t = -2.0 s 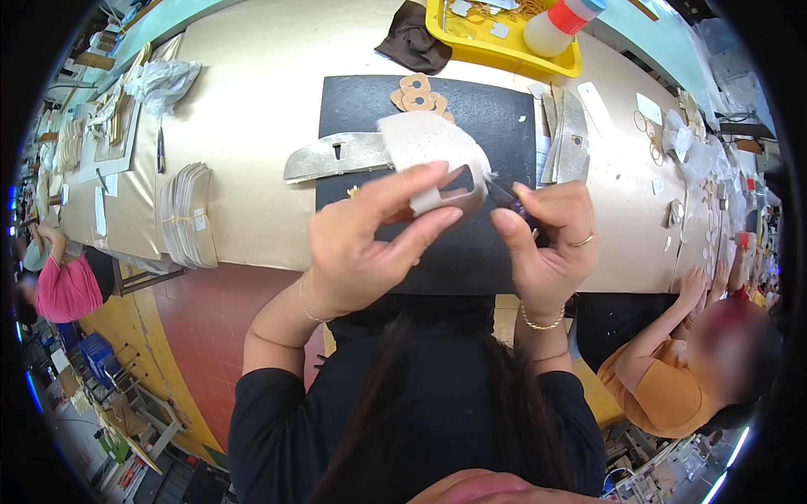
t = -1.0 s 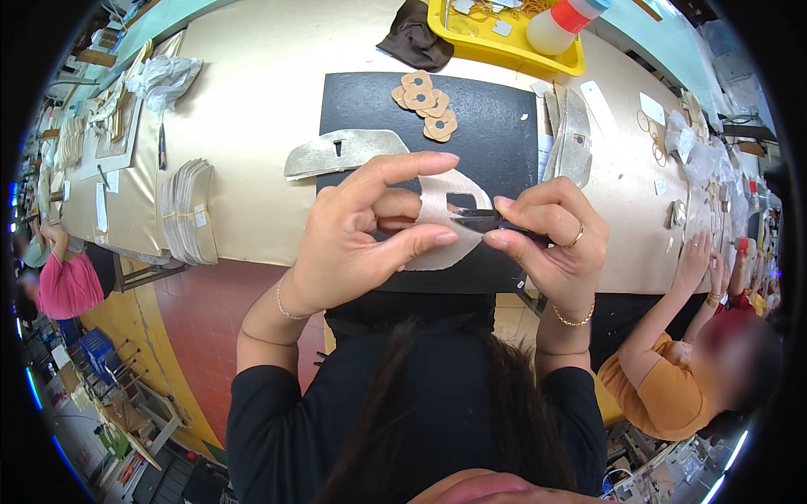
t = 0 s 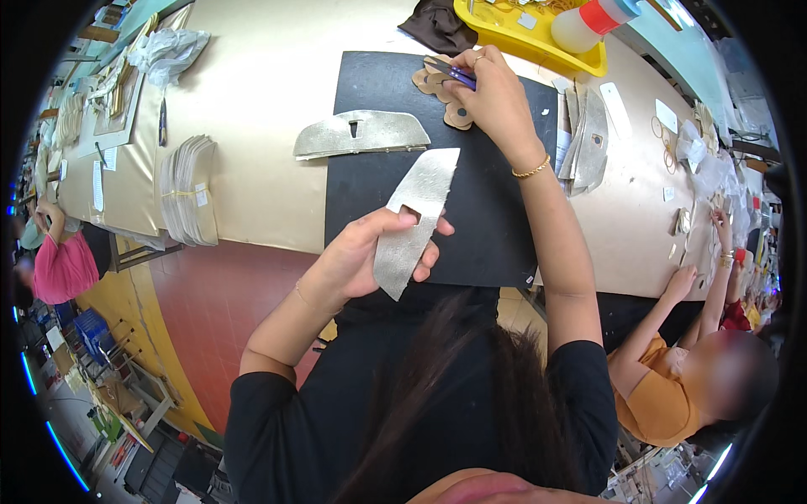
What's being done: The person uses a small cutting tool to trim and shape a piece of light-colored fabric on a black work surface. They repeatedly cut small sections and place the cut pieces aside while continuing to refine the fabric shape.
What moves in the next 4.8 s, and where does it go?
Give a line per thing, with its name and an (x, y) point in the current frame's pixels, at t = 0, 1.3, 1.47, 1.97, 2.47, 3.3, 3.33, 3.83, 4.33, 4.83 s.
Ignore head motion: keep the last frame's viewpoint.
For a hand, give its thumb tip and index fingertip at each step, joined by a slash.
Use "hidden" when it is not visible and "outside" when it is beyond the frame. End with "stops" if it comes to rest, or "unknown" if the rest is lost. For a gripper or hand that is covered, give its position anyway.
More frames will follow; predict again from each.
purple-handled thread snips: (456, 74) (503, 235) (500, 231) (507, 223) (513, 198) (510, 201) (510, 201) (509, 195) (506, 194) (501, 190)
curved metallic fabric piece with slot: (414, 220) (453, 239) (452, 238) (452, 222) (459, 197) (459, 202) (460, 202) (459, 195) stops
small tan patch with keyhole: (439, 82) (463, 193) stops
left hand: (407, 215)/(442, 207) (437, 240)/(433, 236) (434, 239)/(431, 238) (430, 224)/(432, 219) (437, 200)/(432, 179) (437, 207)/(434, 186) (437, 207)/(434, 185) (436, 199)/(434, 179) (439, 199)/(435, 175) (425, 217)/(447, 200)
right hand: (444, 87)/(455, 65) (478, 237)/(474, 231) (475, 236)/(473, 227) (479, 222)/(481, 212) (486, 198)/(488, 178) (487, 205)/(488, 186) (487, 205)/(488, 185) (487, 198)/(488, 180) stops

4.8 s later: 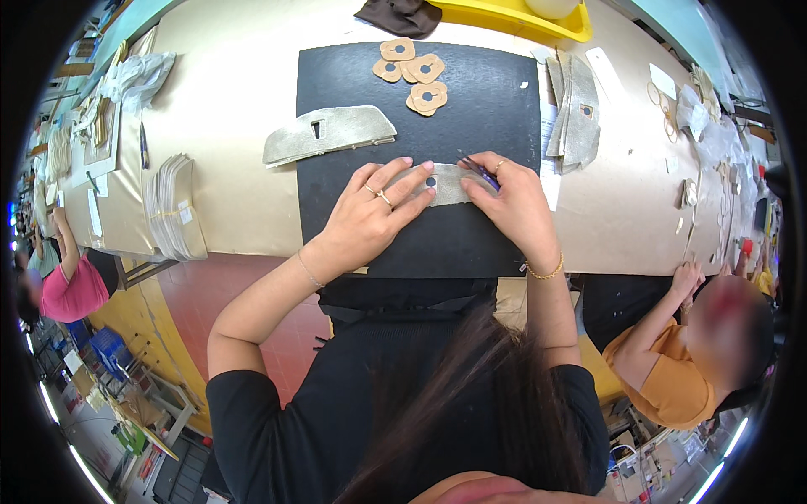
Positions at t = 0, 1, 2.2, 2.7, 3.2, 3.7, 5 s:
purple-handled thread snips: (484, 174) (602, 159) (468, 186) (466, 196) (468, 194) (468, 192) (474, 207)
curved metallic fabric piece with slot: (438, 184) (582, 106) stops
curved metallic fabric piece with slot: (324, 131) (330, 127) (399, 151) (413, 161) (422, 161) (425, 157) (414, 130)
small tan patch with keyhole: (431, 183) (588, 106) hidden hidden hidden hidden hidden
left hand: (405, 210)/(425, 190) (326, 151)/(315, 138) (364, 137)/(375, 142) (388, 148)/(394, 145) (399, 150)/(402, 142) (404, 150)/(407, 141) (394, 130)/(393, 121)
right hand: (468, 180)/(470, 161) (578, 146)/(583, 138) (445, 201)/(463, 157) (441, 211)/(461, 173) (445, 204)/(465, 175) (446, 204)/(466, 178) (451, 212)/(455, 178)

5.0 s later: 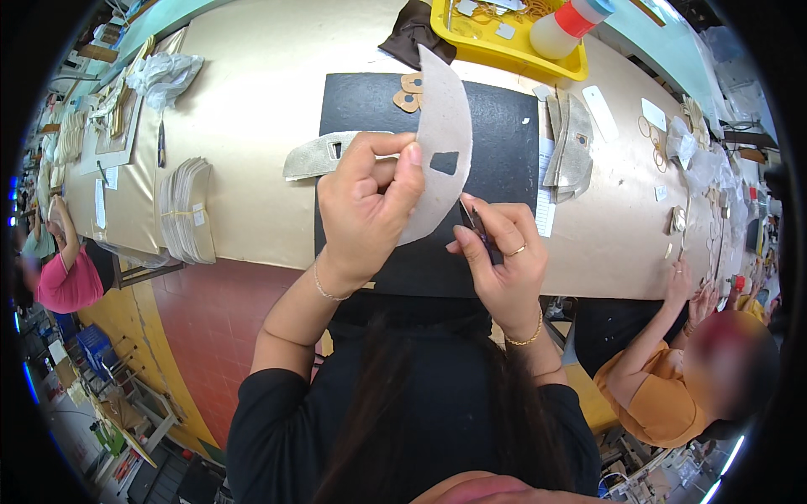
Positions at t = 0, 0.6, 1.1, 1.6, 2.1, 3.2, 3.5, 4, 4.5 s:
purple-handled thread snips: (479, 227) (471, 232) (496, 246) (467, 228) (531, 211) (527, 230) (515, 219) (491, 221) (471, 222)
curved metallic fabric piece with slot: (443, 151) (456, 157) (448, 146) (451, 152) (415, 131) (438, 163) (438, 169) (444, 206) (443, 214)
left hand: (417, 153)/(415, 146) (432, 162)/(425, 153) (415, 139)/(415, 139) (425, 151)/(421, 150) (374, 125)/(372, 122) (436, 186)/(432, 127) (435, 189)/(437, 136) (443, 225)/(454, 184) (438, 235)/(453, 195)
right hand: (457, 231)/(463, 200) (459, 227)/(449, 199) (464, 236)/(469, 209) (459, 224)/(450, 195) (505, 205)/(516, 175) (484, 227)/(509, 202) (482, 220)/(503, 181) (476, 244)/(479, 185) (474, 244)/(471, 195)

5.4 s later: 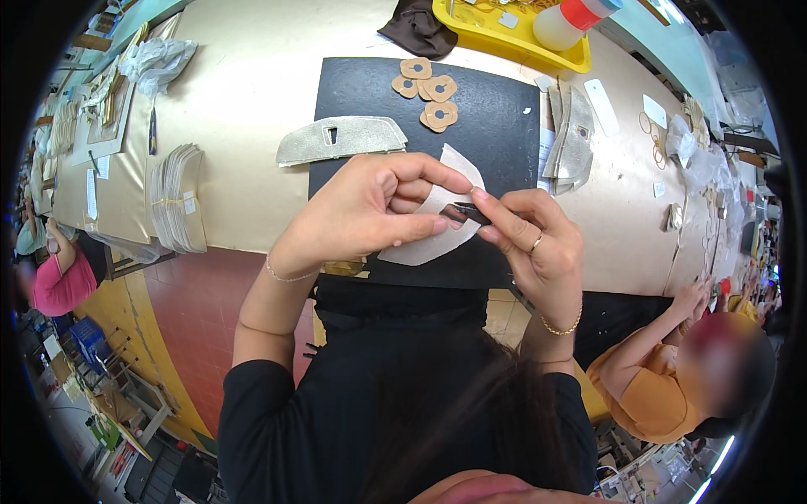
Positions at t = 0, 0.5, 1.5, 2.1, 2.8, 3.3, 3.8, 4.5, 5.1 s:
purple-handled thread snips: (477, 214) (475, 215) (495, 226) (479, 226) (475, 230) (473, 231) (494, 185) (485, 175) (481, 172)
curved metallic fabric piece with slot: (441, 212) (441, 215) (430, 238) (426, 246) (428, 251) (429, 252) (425, 122) (428, 165) (428, 168)
left hand: (447, 224)/(465, 190) (446, 230)/(465, 196) (452, 198)/(474, 180) (458, 197)/(480, 162) (464, 208)/(487, 160) (465, 210)/(487, 159) (409, 143)/(411, 94) (417, 153)/(430, 133) (426, 154)/(441, 138)
right hand: (481, 232)/(473, 191) (477, 233)/(470, 193) (487, 243)/(487, 200) (474, 243)/(472, 206) (477, 244)/(475, 212) (478, 243)/(476, 216) (470, 194)/(492, 159) (477, 184)/(487, 158) (482, 183)/(490, 164)

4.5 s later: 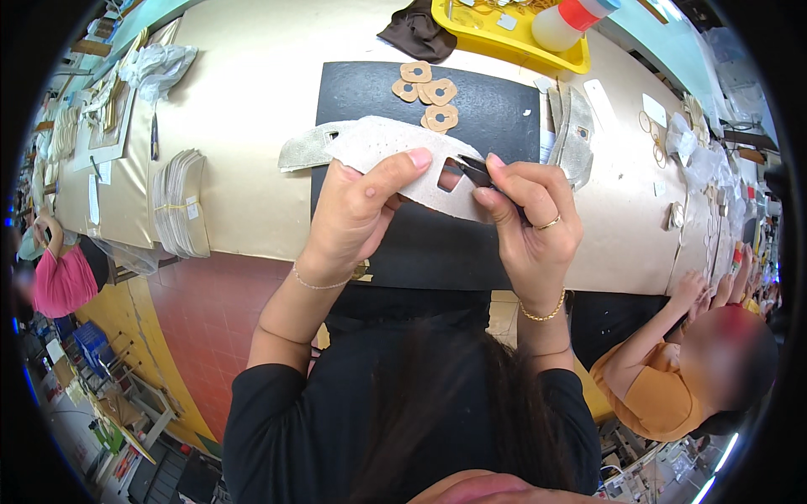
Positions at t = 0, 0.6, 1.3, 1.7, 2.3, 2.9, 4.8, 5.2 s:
purple-handled thread snips: (485, 178) (482, 175) (490, 118) (462, 84) (480, 182) (495, 206) (505, 192) (502, 185)
curved metallic fabric piece with slot: (429, 169) (421, 174) (387, 187) (387, 202) (419, 291) (431, 280) (457, 201) (457, 195)
small tan patch with keyhole: (440, 92) (440, 92) (440, 92) (440, 91) (460, 184) (453, 196) stops
left hand: (419, 157)/(431, 137) (427, 159)/(442, 142) (387, 202)/(384, 182) (389, 213)/(373, 146) (431, 280)/(438, 276) (424, 289)/(446, 266) (431, 209)/(426, 187) (430, 202)/(427, 177)
right hand: (478, 187)/(488, 161) (483, 186)/(490, 167) (460, 119)/(473, 97) (444, 95)/(456, 72) (465, 177)/(476, 178) (466, 212)/(465, 198) (479, 201)/(488, 191) (477, 193)/(486, 182)

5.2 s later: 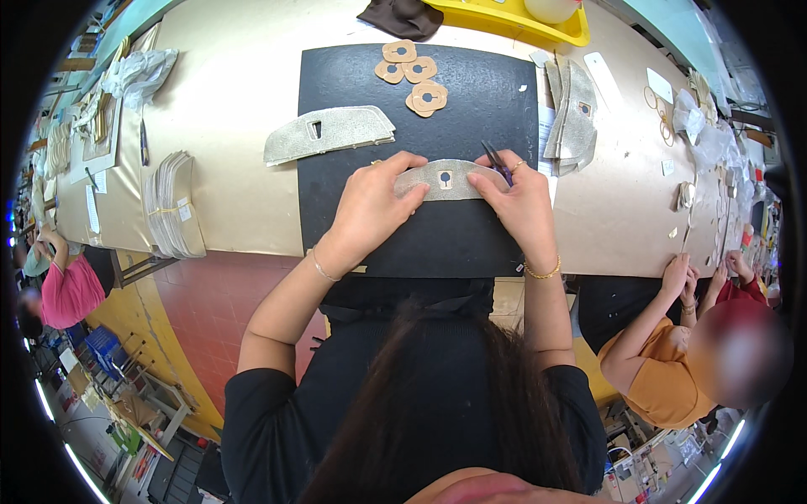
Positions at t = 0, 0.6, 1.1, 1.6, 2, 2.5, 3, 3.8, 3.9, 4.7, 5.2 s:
purple-handled thread snips: (499, 166) (493, 162) (497, 176) (499, 174) (518, 190) (609, 170) (483, 135) (480, 230) (456, 250) (451, 207) (452, 208)
curved metallic fabric piece with slot: (446, 180) (450, 180) (456, 184) (461, 188) (464, 175) (578, 105) (581, 117) stops
curved metallic fabric piece with slot: (324, 131) (324, 131) (324, 131) (324, 131) (324, 131) (324, 131) (330, 130) (392, 179) (390, 190) (404, 211) (408, 215)
small tan patch with keyhole: (445, 179) (445, 179) hidden hidden hidden (580, 101) hidden hidden hidden hidden hidden
left hand: (424, 186)/(419, 161) (412, 206)/(445, 190) (418, 213)/(447, 190) (419, 210)/(449, 188) (398, 191)/(414, 162) (370, 173)/(364, 135) (311, 145)/(301, 120) (373, 175)/(387, 163) (384, 177)/(394, 165) (403, 215)/(413, 207) (413, 221)/(422, 209)
right hand: (473, 175)/(483, 163) (474, 176)/(484, 164) (481, 174)/(487, 164) (486, 173)/(490, 162) (501, 185)/(504, 175) (588, 149)/(600, 145) (452, 129)/(459, 120) (428, 218)/(425, 202) (414, 250)/(415, 222) (438, 223)/(454, 197) (441, 220)/(458, 198)

